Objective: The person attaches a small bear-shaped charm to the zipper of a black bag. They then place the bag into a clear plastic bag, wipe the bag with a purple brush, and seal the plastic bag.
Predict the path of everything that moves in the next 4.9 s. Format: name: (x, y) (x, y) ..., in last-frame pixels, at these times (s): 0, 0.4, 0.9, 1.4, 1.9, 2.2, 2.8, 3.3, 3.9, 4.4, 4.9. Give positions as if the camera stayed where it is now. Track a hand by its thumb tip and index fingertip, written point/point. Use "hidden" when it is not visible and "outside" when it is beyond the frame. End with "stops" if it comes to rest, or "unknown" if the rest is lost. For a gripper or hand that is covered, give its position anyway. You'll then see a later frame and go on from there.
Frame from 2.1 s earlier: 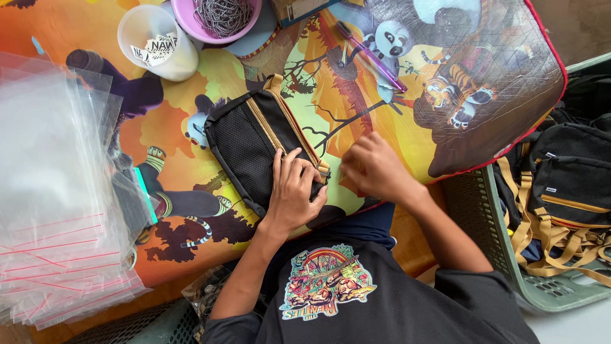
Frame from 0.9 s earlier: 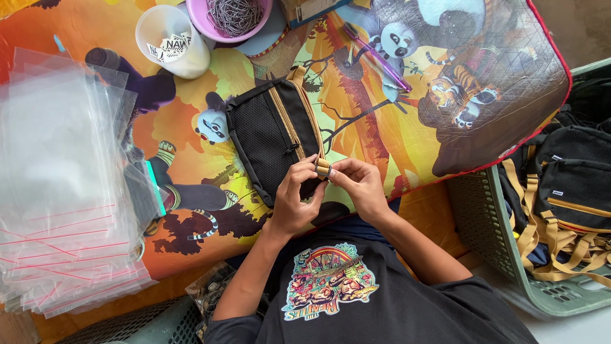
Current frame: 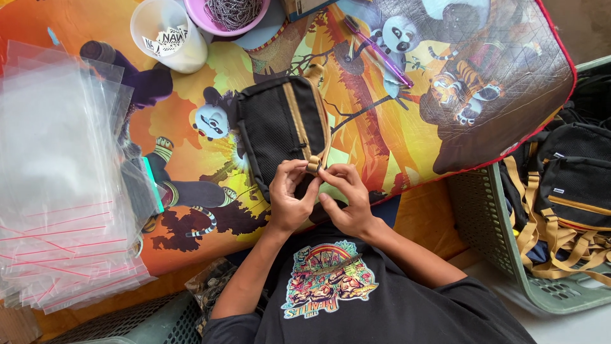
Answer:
black pouch with tan zippers: (284, 137) (293, 136) (303, 136) (303, 136) (304, 137) (305, 136) (306, 136) (304, 135) stops
left hand: (321, 178)/(308, 162) (319, 177)/(304, 161) (319, 177)/(306, 162) (312, 177)/(307, 169) (313, 173)/(309, 168) (319, 170)/(316, 165) (324, 173)/(320, 166) (321, 176)/(314, 162) (318, 173)/(314, 174) (334, 171)/(333, 167) (343, 170)/(344, 171)
right hand: (321, 193)/(321, 168) (323, 178)/(320, 170) (323, 171)/(322, 162) (324, 179)/(323, 174) (321, 178)/(317, 174) (325, 174)/(326, 167) (330, 175)/(334, 166) (327, 169)/(315, 163) (329, 161)/(330, 163) (357, 158)/(340, 165) (371, 159)/(364, 156)

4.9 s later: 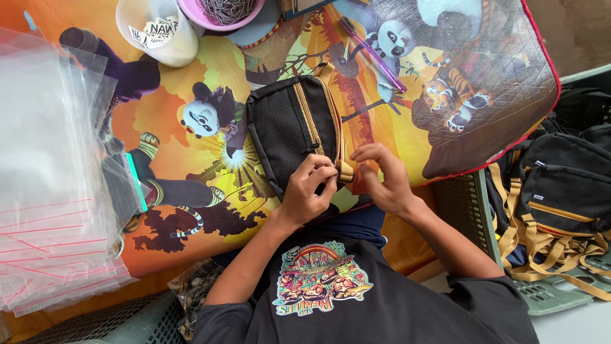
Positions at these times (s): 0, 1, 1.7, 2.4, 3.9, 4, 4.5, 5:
left hand: (336, 173)/(337, 175) (354, 182)/(347, 175) (345, 180)/(347, 177) (342, 182)/(342, 183) (299, 155)/(302, 156) (276, 139)/(278, 139) (205, 73)/(211, 75) (205, 50)/(210, 52)
right hand: (364, 163)/(357, 161) (350, 166)/(357, 172) (348, 166)/(353, 164) (348, 167)/(357, 172) (339, 134)/(350, 133) (319, 119)/(332, 112) outside outside

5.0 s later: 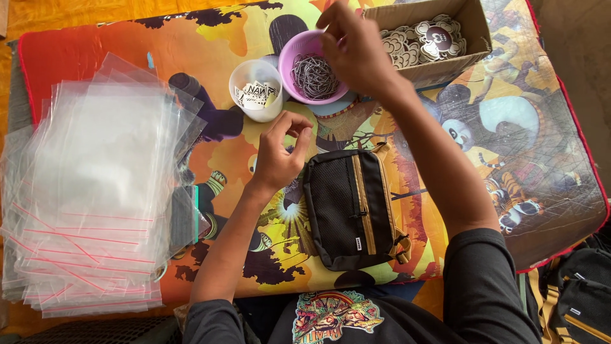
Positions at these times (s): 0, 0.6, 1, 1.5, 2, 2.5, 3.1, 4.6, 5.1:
brown and white bear-shaped charm: hidden (423, 29) (433, 23) (382, 184) (359, 234) (364, 237) (364, 238) (365, 237) (360, 238)
small metal ball chain: hidden hidden hidden hidden (421, 236) (416, 233) (397, 230) (382, 234) (388, 228)
left hand: (308, 129)/(311, 130) (408, 85)/(413, 78) (418, 96)/(421, 89) (398, 197)/(390, 182) (359, 234)/(347, 234) (385, 259)/(362, 242) (386, 257)/(363, 239) (375, 255)/(364, 231) (366, 257)/(375, 214)
right hand: (324, 38)/(323, 29) (410, 40)/(440, 31) (438, 33)/(452, 46) (410, 197)/(409, 197) (426, 232)/(429, 208) (402, 228)/(392, 218) (397, 230)/(396, 242) (379, 240)/(381, 232) (404, 222)/(404, 218)

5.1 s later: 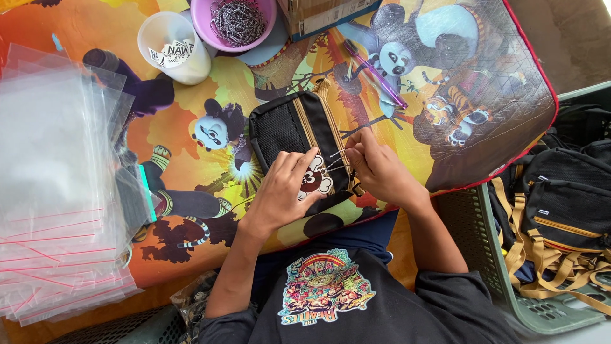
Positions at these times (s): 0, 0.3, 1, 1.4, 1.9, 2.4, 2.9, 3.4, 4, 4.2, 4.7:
small metal ball chain: (335, 161) (334, 163) (331, 170) (333, 168) (343, 169) (351, 164) (352, 167) hidden hidden hidden hidden
left hand: (320, 195)/(317, 149) (315, 199)/(315, 153) (320, 174)/(312, 178) (338, 181)/(335, 168) (340, 174)/(333, 174) (350, 168)/(348, 167) (348, 169)/(350, 169) (348, 169)/(352, 170) (352, 172)/(351, 172) (353, 176)/(351, 173) (353, 175)/(348, 176)
right hand: (348, 151)/(348, 148) (352, 153)/(349, 152) (338, 171)/(337, 164) (335, 170)/(336, 162) (354, 167)/(352, 166) (355, 163)/(358, 166) (354, 172)/(359, 168) (353, 170)/(359, 170) (353, 169)/(358, 170) (354, 170)/(357, 168) (359, 180)/(365, 177)

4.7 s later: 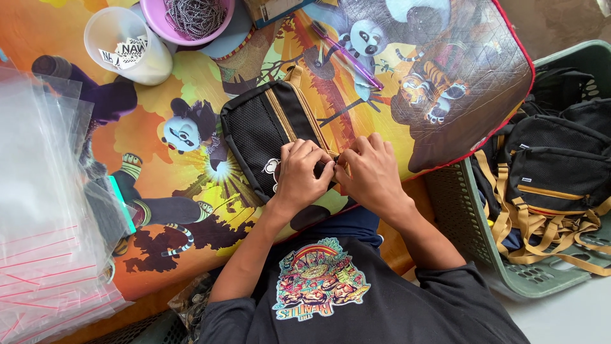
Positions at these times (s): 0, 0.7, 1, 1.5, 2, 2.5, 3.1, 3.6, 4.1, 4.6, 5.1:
brown and white bear-shaped charm: (280, 168) (292, 172) (292, 173) (290, 171) (278, 173) stops
small metal ball chain: hidden (318, 167) (313, 168) (307, 170) (303, 161) (308, 157) (307, 156) (307, 163) stops
left hand: (333, 165)/(327, 167) (277, 174)/(278, 153) (281, 169)/(279, 165) (295, 179)/(288, 180) (308, 158)/(304, 172) (303, 163)/(308, 155) (301, 162)/(313, 160) (310, 166)/(315, 169) (308, 169)/(310, 173) (310, 167)/(307, 170) (307, 161)/(316, 160)
right hand: (339, 169)/(346, 165) (335, 163)/(336, 167) (323, 164)/(326, 167) (306, 174)/(309, 153) (307, 162)/(307, 153) (318, 157)/(316, 139) (313, 153)/(309, 149) (309, 162)/(306, 161) (312, 161)/(310, 163) (306, 164)/(316, 165) (311, 163)/(315, 168)

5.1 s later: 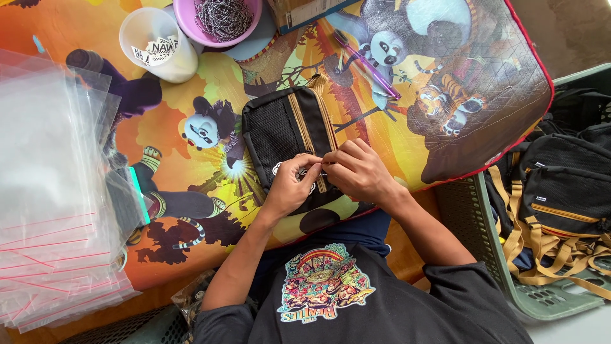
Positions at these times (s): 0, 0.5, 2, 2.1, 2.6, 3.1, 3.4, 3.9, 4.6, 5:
left hand: (322, 164)/(330, 163) (320, 162)/(323, 165) (317, 165)/(317, 168) (317, 164)/(317, 167) (318, 165)/(319, 170) (318, 167)/(318, 173) (320, 164)/(319, 169) (314, 165)/(315, 169) stops

